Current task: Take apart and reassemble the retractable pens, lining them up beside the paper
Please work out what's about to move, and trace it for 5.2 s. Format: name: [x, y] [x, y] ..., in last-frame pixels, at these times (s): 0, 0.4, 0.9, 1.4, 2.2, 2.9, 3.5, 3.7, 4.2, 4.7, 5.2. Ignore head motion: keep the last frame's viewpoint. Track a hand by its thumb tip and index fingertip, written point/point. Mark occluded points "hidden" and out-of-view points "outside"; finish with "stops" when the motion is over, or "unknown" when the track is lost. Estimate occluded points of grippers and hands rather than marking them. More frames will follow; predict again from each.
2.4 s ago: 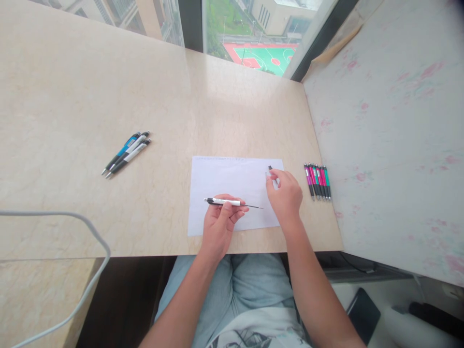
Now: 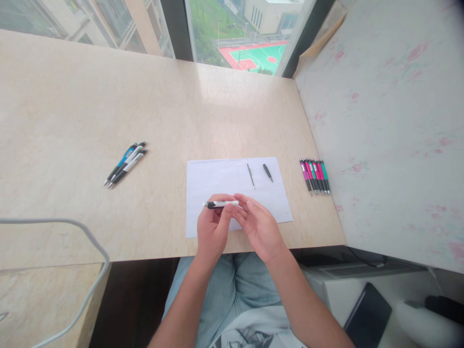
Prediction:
white pen barrel with black clicker: [222, 204] [218, 200] [217, 204] [214, 205] [215, 201] [224, 178] [231, 173] [231, 177] stops
small white plastic pen cam: hidden [245, 202] [249, 184] [243, 176] stops
left hand: [232, 205]/[234, 202] [228, 201]/[228, 199] [224, 205]/[226, 203] [218, 206]/[223, 204] [219, 203]/[209, 188] [229, 182]/[224, 167] [234, 180]/[232, 172] [237, 206]/[237, 212] [243, 223]/[243, 229] [241, 223]/[242, 228] [239, 224]/[240, 229]
right hand: [248, 200]/[239, 198] [242, 203]/[239, 198] [251, 184]/[250, 188] [247, 177]/[246, 177] [258, 188]/[255, 189] [273, 205]/[268, 204] [273, 205]/[267, 204] [276, 208]/[272, 216] [249, 219]/[252, 232] [247, 222]/[250, 236] [245, 224]/[249, 238]

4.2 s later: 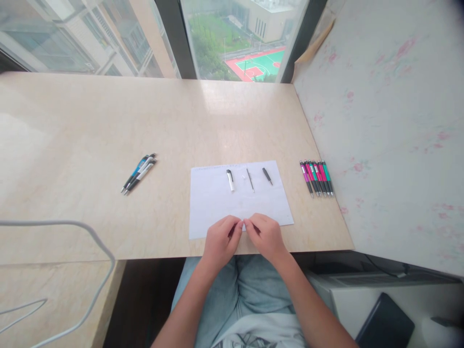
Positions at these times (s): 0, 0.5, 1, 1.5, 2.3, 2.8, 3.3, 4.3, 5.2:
white pen barrel with black clicker: [231, 180] [231, 180] [231, 180] [231, 180] [228, 179] [215, 188] [219, 192] stops
small white plastic pen cam: [244, 178] [244, 178] [244, 178] [244, 178] [243, 181] [242, 181] [231, 192] [228, 192] hidden
left hand: [241, 224]/[242, 231] [239, 225]/[241, 230] [238, 226]/[240, 231] [235, 211]/[235, 211] [228, 183]/[230, 177] [217, 190]/[216, 184] [218, 193]/[220, 189] [221, 194]/[222, 189] [218, 193]/[218, 189]
right hand: [247, 220]/[251, 234] [245, 224]/[249, 238] [244, 225]/[248, 239] [254, 218]/[254, 232] [247, 181]/[245, 179] [244, 182]/[242, 183] [238, 196]/[232, 195] [234, 194]/[230, 195] [255, 191]/[253, 186]

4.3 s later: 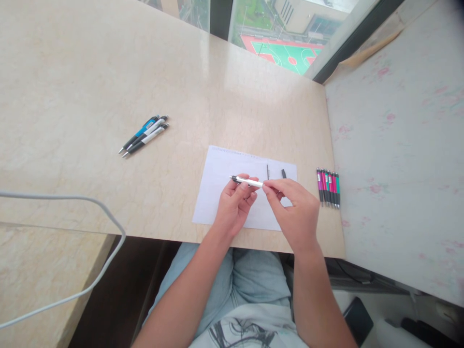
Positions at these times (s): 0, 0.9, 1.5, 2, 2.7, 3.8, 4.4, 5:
thin ink refill: [268, 174] [268, 174] [275, 184] [282, 195] [279, 197] [280, 192] [270, 182] [266, 180]
right hand: [269, 188]/[263, 188] [272, 187]/[270, 181] [283, 193]/[278, 193] [296, 203]/[289, 203] [282, 200]/[279, 201] [283, 190]/[279, 199] [265, 192]/[263, 190] [267, 177]/[260, 170]

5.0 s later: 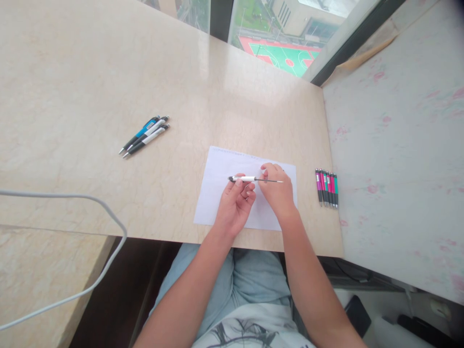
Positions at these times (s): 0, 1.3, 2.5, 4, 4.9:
white pen barrel with black clicker: [242, 179] [250, 182] [250, 182] [251, 183] [262, 188]
thin ink refill: [268, 181] [277, 186] [277, 186] [280, 187] hidden
black pen grip section: [286, 178] [286, 178] [286, 178] [290, 194] [291, 196]
small metal spring: [262, 173] [287, 188] [288, 188] [292, 189] hidden
left hand: [242, 179]/[243, 176] [251, 184]/[250, 180] [252, 184]/[250, 181] [255, 185]/[251, 181] [264, 191]/[262, 185]
right hand: [267, 177]/[261, 171] [284, 190]/[284, 187] [282, 193]/[283, 188] [300, 197]/[299, 192] [304, 202]/[302, 197]

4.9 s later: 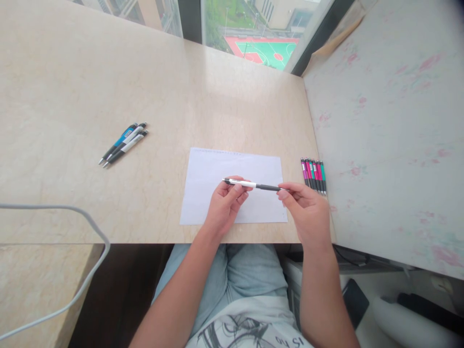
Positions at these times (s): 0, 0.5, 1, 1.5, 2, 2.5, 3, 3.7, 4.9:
white pen barrel with black clicker: [240, 183] [240, 184] [242, 184] [243, 184] [243, 184] [243, 185] [243, 184] [244, 185] [267, 204]
black pen grip section: [269, 188] [269, 188] [270, 190] [270, 190] [269, 190] [271, 191] [269, 191] [268, 193] [241, 212]
left hand: [241, 185]/[240, 180] [242, 185]/[242, 182] [244, 186]/[244, 183] [244, 186]/[244, 183] [244, 186]/[244, 183] [245, 187]/[245, 183] [245, 187]/[245, 183] [246, 187]/[246, 184] [253, 193]/[250, 199]
right hand: [281, 192]/[280, 187] [281, 194]/[279, 189] [283, 194]/[281, 193] [282, 190]/[279, 198] [280, 194]/[279, 193] [284, 191]/[283, 208] [281, 192]/[277, 198] [279, 193]/[278, 208] [275, 189]/[268, 192]

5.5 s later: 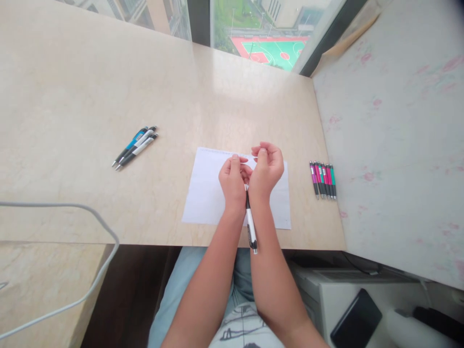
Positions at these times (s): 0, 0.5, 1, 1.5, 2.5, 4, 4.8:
white pen barrel with black clicker: [252, 230] [273, 196] [309, 180] [314, 178] [310, 180] [283, 158] [284, 158]
black pen grip section: [247, 198] [245, 187] [277, 186] [282, 188] [279, 188] [264, 156] [265, 157]
left hand: [239, 150]/[245, 161] [221, 154]/[229, 163] [240, 181]/[246, 185] [255, 199]/[257, 197] stops
right hand: [265, 150]/[262, 141] [256, 180]/[256, 171] [328, 171]/[310, 176] [336, 168]/[319, 187] [328, 169]/[314, 187] [260, 148]/[262, 158] [261, 149]/[263, 158]

